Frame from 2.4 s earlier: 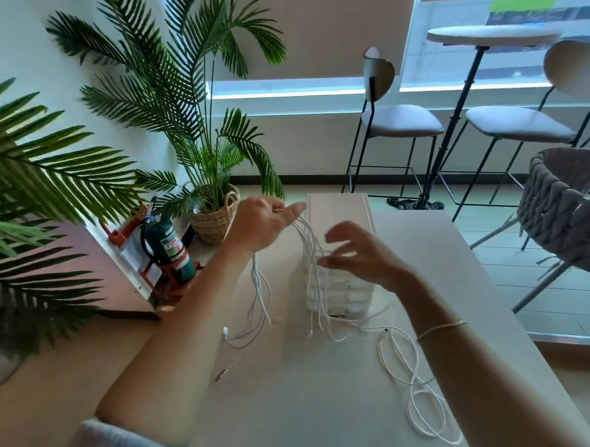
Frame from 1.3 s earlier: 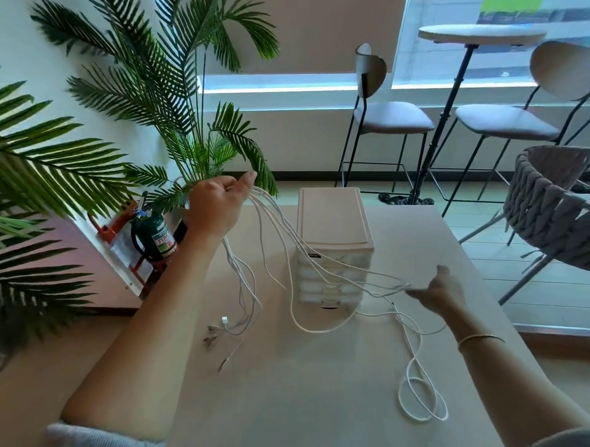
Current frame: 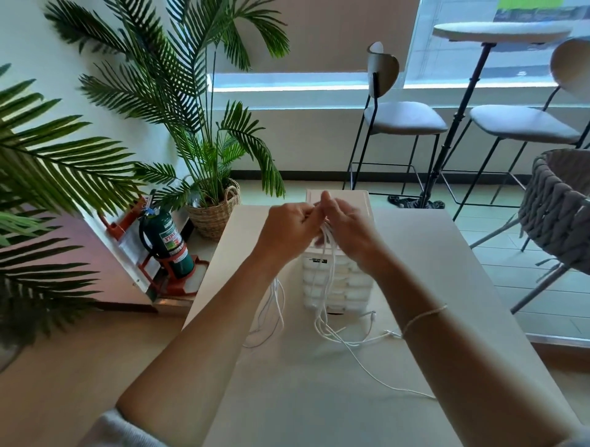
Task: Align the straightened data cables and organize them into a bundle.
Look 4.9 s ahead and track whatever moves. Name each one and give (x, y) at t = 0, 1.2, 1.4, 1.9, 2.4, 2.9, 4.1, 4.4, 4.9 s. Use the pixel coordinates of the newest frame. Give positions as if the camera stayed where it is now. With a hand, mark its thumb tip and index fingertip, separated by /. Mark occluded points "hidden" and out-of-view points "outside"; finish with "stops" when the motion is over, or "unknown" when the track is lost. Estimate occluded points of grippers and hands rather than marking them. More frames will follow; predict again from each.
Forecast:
bundle of white data cables: (329, 247) (399, 272) (405, 274) (418, 286) (390, 336) (371, 327) (337, 345) (336, 347) (337, 318)
left hand: (329, 201)/(316, 231) (278, 282)/(264, 297) (264, 276)/(252, 294) (250, 261)/(243, 266) (296, 284)/(294, 293) (280, 289)/(270, 302) (267, 253)/(283, 265) (270, 252)/(268, 275) (239, 247)/(240, 268)
right hand: (318, 191)/(306, 216) (429, 248)/(433, 260) (436, 249)/(445, 266) (442, 271)/(466, 274) (285, 268)/(284, 295) (317, 273)/(327, 292) (284, 283)/(278, 297) (276, 292)/(273, 303) (357, 317)/(351, 330)

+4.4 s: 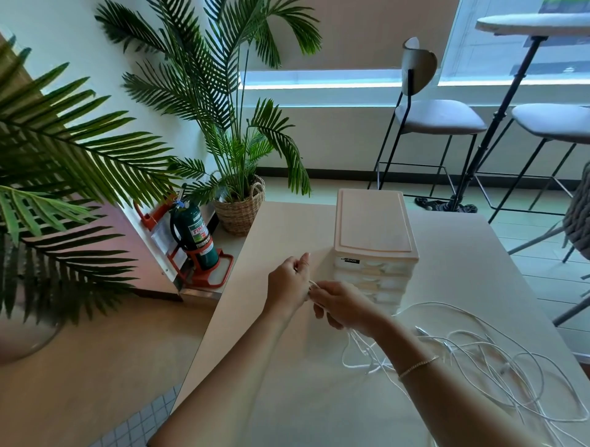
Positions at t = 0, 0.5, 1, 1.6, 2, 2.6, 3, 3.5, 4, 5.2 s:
bundle of white data cables: (371, 350) (372, 321) (372, 345) (342, 353) (369, 369) (382, 367) (381, 369) (406, 359) (392, 350) (335, 382)
left hand: (305, 250)/(302, 273) (275, 243)/(274, 264) (256, 233)/(256, 252) (285, 241)/(280, 262) (299, 256)/(284, 281) (283, 261)/(279, 282) (314, 281)/(324, 320) (313, 297)/(300, 318) (287, 306)/(278, 321) (271, 341)/(268, 348)
right hand: (310, 290)/(308, 302) (392, 321)/(386, 334) (385, 334)/(386, 313) (284, 277)/(276, 297) (302, 275)/(296, 298) (315, 288)/(318, 310) (310, 298)/(320, 316) (355, 315)/(352, 323) (400, 341)/(392, 333) (285, 347)/(283, 362)

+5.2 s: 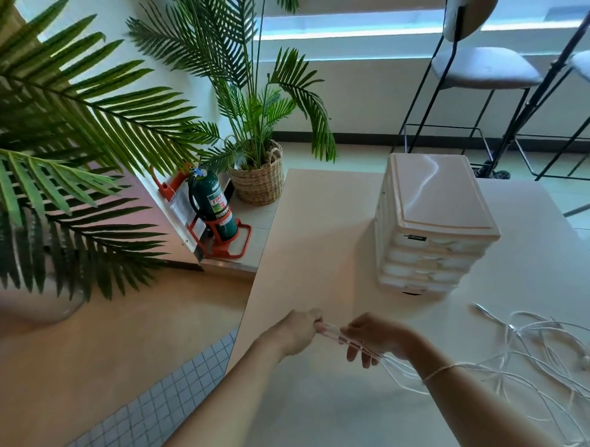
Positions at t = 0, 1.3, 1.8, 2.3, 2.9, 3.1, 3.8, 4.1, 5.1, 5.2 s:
bundle of white data cables: (401, 367) (416, 362) (393, 374) (397, 374) (421, 377) (410, 372) (408, 375) (407, 372) (410, 376) (407, 378)
left hand: (324, 322)/(320, 329) (336, 317)/(335, 327) (312, 324)/(311, 332) (304, 339)/(302, 345) (315, 343)/(318, 355) (308, 343)/(317, 355) (299, 342)/(317, 352) (328, 319)/(329, 336) (318, 311)/(316, 318) (317, 313)/(316, 320)
right hand: (342, 329)/(340, 345) (351, 312)/(360, 330) (330, 340)/(332, 354) (334, 338)/(340, 352) (348, 315)/(350, 330) (348, 314)/(346, 329) (353, 316)/(354, 329) (352, 308)/(352, 322) (343, 338)/(347, 357) (339, 337)/(339, 353)

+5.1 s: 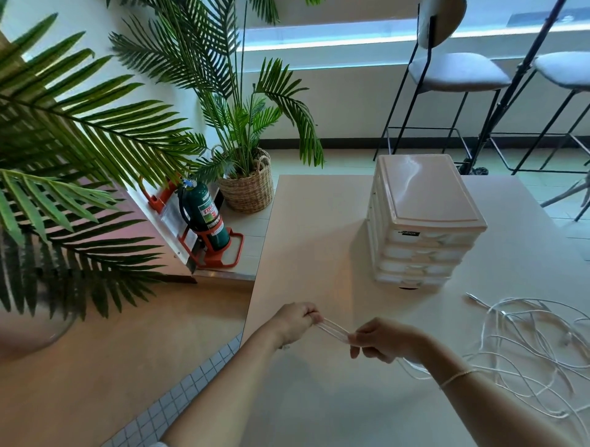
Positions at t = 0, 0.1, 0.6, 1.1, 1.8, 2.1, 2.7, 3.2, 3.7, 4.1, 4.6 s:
bundle of white data cables: (413, 368) (410, 370) (404, 360) (402, 379) (405, 375) (407, 363) (454, 356) (426, 358) (417, 339) (403, 350) (403, 351)
left hand: (320, 312)/(319, 319) (319, 313)/(318, 321) (332, 318)/(332, 330) (321, 324)/(323, 333) (318, 338)/(326, 340) (332, 317)/(331, 330) (337, 318)/(333, 328) (326, 315)/(324, 325) (324, 307)/(321, 317) (331, 309)/(326, 320) (332, 308)/(328, 319)
right hand: (346, 336)/(353, 354) (343, 335)/(344, 351) (346, 294)/(350, 315) (336, 322)/(344, 342) (341, 315)/(347, 335) (344, 322)/(348, 341) (351, 310)/(357, 326) (351, 319)/(355, 332) (432, 345)/(421, 346) (344, 322)/(340, 319) (349, 323)/(354, 325)

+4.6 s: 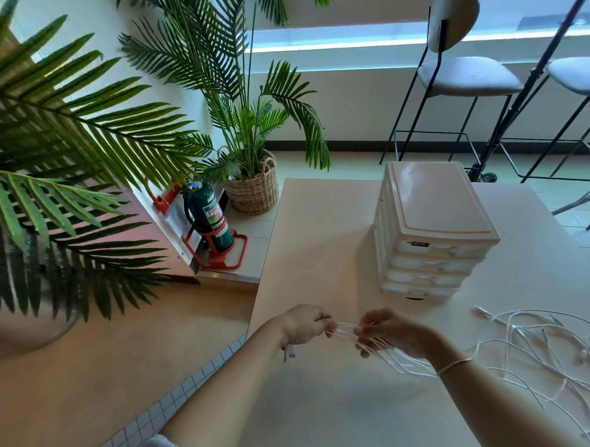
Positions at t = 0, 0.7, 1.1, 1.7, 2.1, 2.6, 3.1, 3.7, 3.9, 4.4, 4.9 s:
bundle of white data cables: (410, 366) (410, 372) (414, 375) (442, 370) (410, 369) (468, 377) (435, 378) (464, 374) (460, 373) (475, 366) (469, 362)
left hand: (336, 319)/(333, 330) (335, 322)/(334, 330) (339, 319)/(337, 326) (323, 312)/(322, 319) (338, 317)/(333, 322) (332, 313)/(329, 324) (326, 320)/(323, 331) (281, 338)/(290, 347) (269, 341)/(280, 348) (351, 322)/(348, 340) (354, 330)/(346, 344)
right hand: (354, 334)/(360, 337) (343, 336)/(348, 340) (353, 338)/(353, 344) (468, 383)/(478, 407) (335, 326)/(339, 343) (351, 311)/(354, 333) (356, 321)/(359, 336) (359, 333)/(365, 348) (354, 338)/(359, 351) (343, 323)/(348, 338) (362, 319)/(364, 334)

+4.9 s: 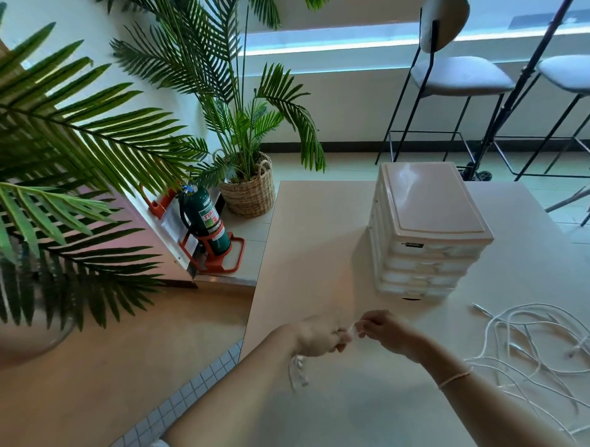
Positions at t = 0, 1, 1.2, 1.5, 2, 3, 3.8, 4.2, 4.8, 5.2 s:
bundle of white data cables: (466, 362) (420, 368) (426, 370) (467, 371) (474, 375) (436, 372) (435, 371) (436, 373) (471, 366) (433, 371)
left hand: (350, 333)/(342, 347) (341, 324)/(343, 336) (344, 324)/(339, 338) (333, 315)/(331, 328) (336, 317)/(333, 328) (335, 314)/(337, 329) (345, 317)/(344, 331) (333, 315)/(331, 325) (328, 326)/(317, 357) (352, 328)/(346, 345)
right hand: (359, 321)/(360, 336) (337, 325)/(348, 342) (343, 324)/(356, 339) (347, 317)/(355, 337) (353, 324)/(361, 344) (360, 308)/(359, 327) (357, 297)/(363, 318) (360, 327)/(361, 342) (355, 333)/(366, 346) (361, 336)/(363, 352)

